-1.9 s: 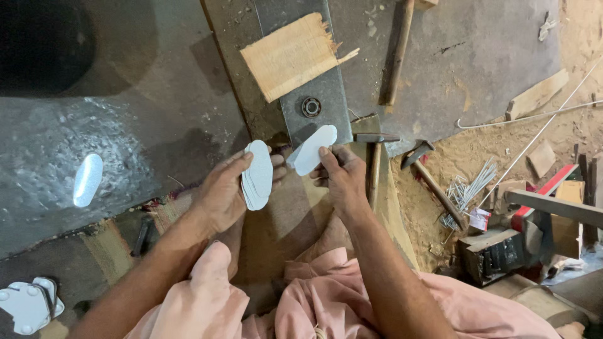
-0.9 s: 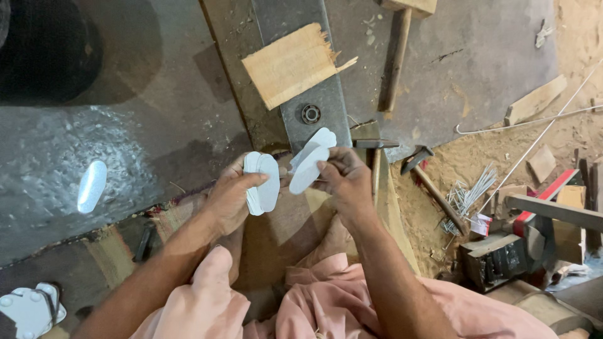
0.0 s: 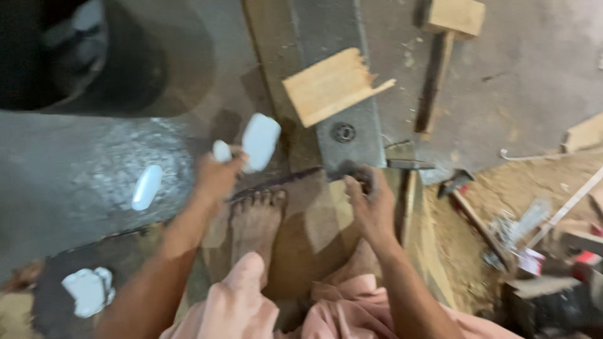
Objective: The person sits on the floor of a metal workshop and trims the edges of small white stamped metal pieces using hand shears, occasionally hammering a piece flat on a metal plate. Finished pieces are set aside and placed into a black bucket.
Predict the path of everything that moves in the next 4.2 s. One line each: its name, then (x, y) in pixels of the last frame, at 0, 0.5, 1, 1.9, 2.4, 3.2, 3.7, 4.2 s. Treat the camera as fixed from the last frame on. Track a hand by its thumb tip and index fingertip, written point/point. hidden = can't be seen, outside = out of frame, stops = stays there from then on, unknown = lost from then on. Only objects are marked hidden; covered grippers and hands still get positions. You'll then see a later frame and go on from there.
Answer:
thick stack of oval metal blanks: (222, 153) (193, 160) (304, 195) (305, 185) (292, 182) (305, 185) (297, 186) (296, 184)
small stack of oval metal blanks: (260, 142) (202, 120) (199, 124) stops
left hand: (248, 157)/(248, 153) (191, 128)/(200, 122) (312, 190)/(316, 176) (319, 189)/(314, 171) (315, 181)/(309, 168) (314, 180)/(315, 166) (316, 181)/(313, 169) (297, 175)/(307, 160)
right hand: (348, 180)/(355, 167) (346, 188)/(345, 184) (322, 182)/(323, 178) (341, 181)/(346, 173) (361, 164)/(363, 170) (336, 181)/(341, 181) (342, 180)/(337, 177) (363, 161)/(369, 164)

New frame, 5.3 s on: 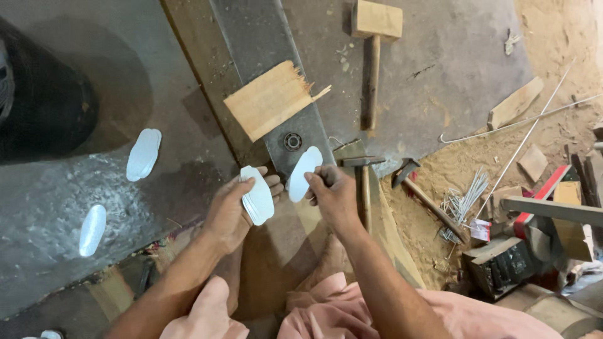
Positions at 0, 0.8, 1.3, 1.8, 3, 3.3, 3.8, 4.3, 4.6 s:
thick stack of oval metal blanks: (256, 195) (257, 197) (262, 196) (255, 199) (265, 179) (245, 188) (117, 166) (115, 177) (232, 194)
small stack of oval metal blanks: (304, 173) (307, 170) (306, 169) (305, 169) (317, 169) (280, 189) (166, 157) (149, 154) (143, 153)
left hand: (254, 181)/(266, 170) (269, 194)/(265, 179) (272, 190)/(265, 179) (269, 192)/(262, 180) (281, 183)/(280, 166) (261, 187)/(262, 173) (144, 162)/(143, 164) (115, 149)/(125, 145) (228, 187)/(241, 168)
right hand: (306, 173)/(308, 176) (315, 173)/(314, 170) (312, 175)/(315, 169) (316, 169)/(325, 167) (324, 184)/(330, 173) (301, 203)/(301, 186) (262, 198)/(264, 185) (283, 209)/(282, 205) (271, 196)/(272, 189)

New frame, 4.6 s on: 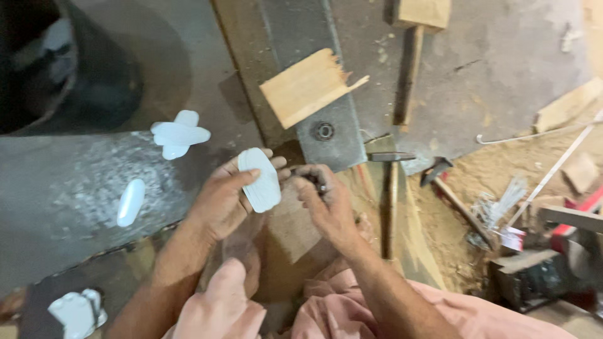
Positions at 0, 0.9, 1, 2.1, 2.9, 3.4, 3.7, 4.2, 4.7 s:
thick stack of oval metal blanks: (259, 180) (291, 171) (286, 173) (106, 231) (155, 198) (250, 177) (261, 174) (257, 176) (251, 182)
single shiny oval metal blank: (131, 202) (131, 202) (131, 202) (131, 202) (207, 168) (281, 171) (289, 174) (296, 171) (301, 173)
left hand: (256, 172)/(269, 155) (292, 176)/(290, 160) (291, 172)/(292, 157) (68, 223)/(99, 201) (156, 202)/(164, 177) (246, 174)/(260, 165) (270, 177)/(276, 169) (257, 169)/(270, 163) (241, 162)/(267, 168)
right hand: (297, 184)/(298, 178) (296, 195)/(304, 186) (296, 204)/(305, 184) (143, 196)/(142, 161) (202, 171)/(213, 150) (278, 181)/(280, 175) (287, 184)/(286, 178) (290, 178)/(289, 173) (306, 178)/(297, 165)

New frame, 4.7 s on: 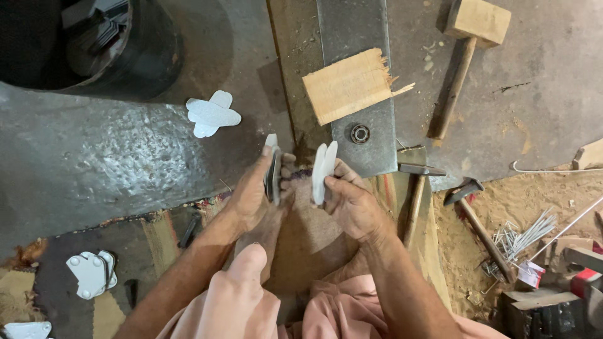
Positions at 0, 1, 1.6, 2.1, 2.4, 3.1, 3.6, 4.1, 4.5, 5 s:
thick stack of oval metal blanks: (273, 172) (325, 158) (324, 164) (319, 169) (320, 171) (285, 172) (287, 185) (299, 184) (300, 178) (287, 177)
thin stack of oval metal blanks: hidden (291, 169) (244, 174) stops
left hand: (267, 151)/(291, 160) (288, 191)/(283, 164) (289, 176)/(291, 166) (282, 168)/(287, 159) (258, 150)/(284, 151) (240, 138)/(293, 134) (274, 153)/(300, 161) (285, 163)/(307, 160) (293, 164)/(310, 154) (271, 147)/(306, 152)
right hand: (330, 177)/(323, 162) (317, 161)/(323, 156) (319, 169)/(324, 162) (315, 174)/(319, 166) (317, 177)/(319, 168) (288, 179)/(297, 161) (286, 224)/(291, 155) (308, 182)/(325, 164) (301, 187)/(312, 184) (280, 209)/(302, 163)

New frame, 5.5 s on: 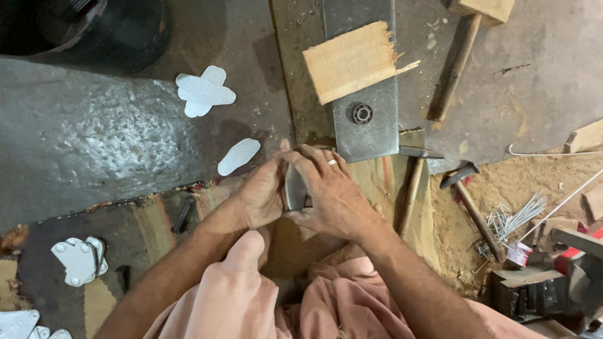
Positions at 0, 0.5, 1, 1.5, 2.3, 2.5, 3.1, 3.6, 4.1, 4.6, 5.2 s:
thick stack of oval metal blanks: (294, 185) (209, 185) (99, 178) (268, 152) hidden outside (396, 182) (318, 89) (343, 87) (370, 109) (369, 111)
short dark steel punch: (184, 215) (187, 214) (191, 213) (310, 186) outside outside hidden hidden hidden (389, 128) (379, 120)
left hand: (280, 142)/(312, 155) (208, 172)/(223, 159) (84, 173)/(95, 149) (248, 117)/(255, 97) (433, 254)/(445, 228) (423, 233)/(425, 218) (354, 135)/(352, 131) (297, 96)/(312, 77) (304, 92)/(321, 76) (327, 103)/(333, 100) (336, 103)/(336, 102)
right hand: (293, 217)/(290, 150) (267, 196)/(267, 151) (214, 211)/(206, 203) (271, 183)/(290, 159) (348, 310)/(514, 240) (358, 314)/(551, 259) (373, 182)/(393, 133) (339, 116)/(347, 108) (322, 120)/(333, 96) (358, 116)/(358, 127) (345, 115)/(353, 121)

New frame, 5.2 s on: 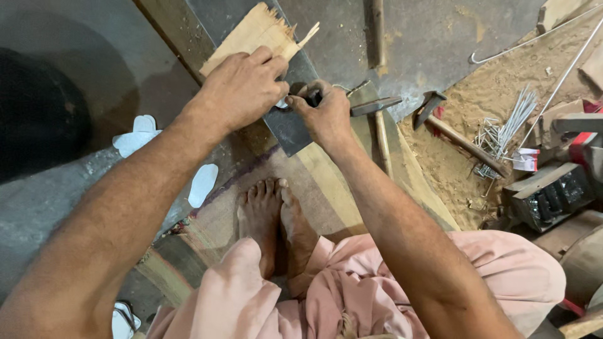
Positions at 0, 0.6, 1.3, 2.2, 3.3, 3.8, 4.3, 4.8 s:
thick stack of oval metal blanks: (281, 103) (283, 103) (248, 91) stops
short dark steel punch: (313, 96) (313, 96) (311, 66) (282, 80) (284, 84) (266, 67) (283, 81) (284, 85)
cross-peen hammer with wooden handle: (380, 127) (380, 127) (380, 127) (386, 118) (336, 94) (363, 91) (366, 126) (329, 96)
left hand: (272, 94)/(274, 93) (273, 94)/(274, 90) (289, 94)/(286, 74) (293, 93)/(289, 78) (296, 90)/(294, 75) (285, 72)/(283, 63) (295, 92)/(291, 78) (295, 92)/(289, 77)
right hand: (290, 100)/(302, 102) (291, 99)/(303, 101) (303, 77)/(310, 61) (385, 163)/(396, 160) (372, 154)/(383, 149) (370, 151)/(382, 161) (337, 139)/(343, 127) (352, 144)/(366, 134)

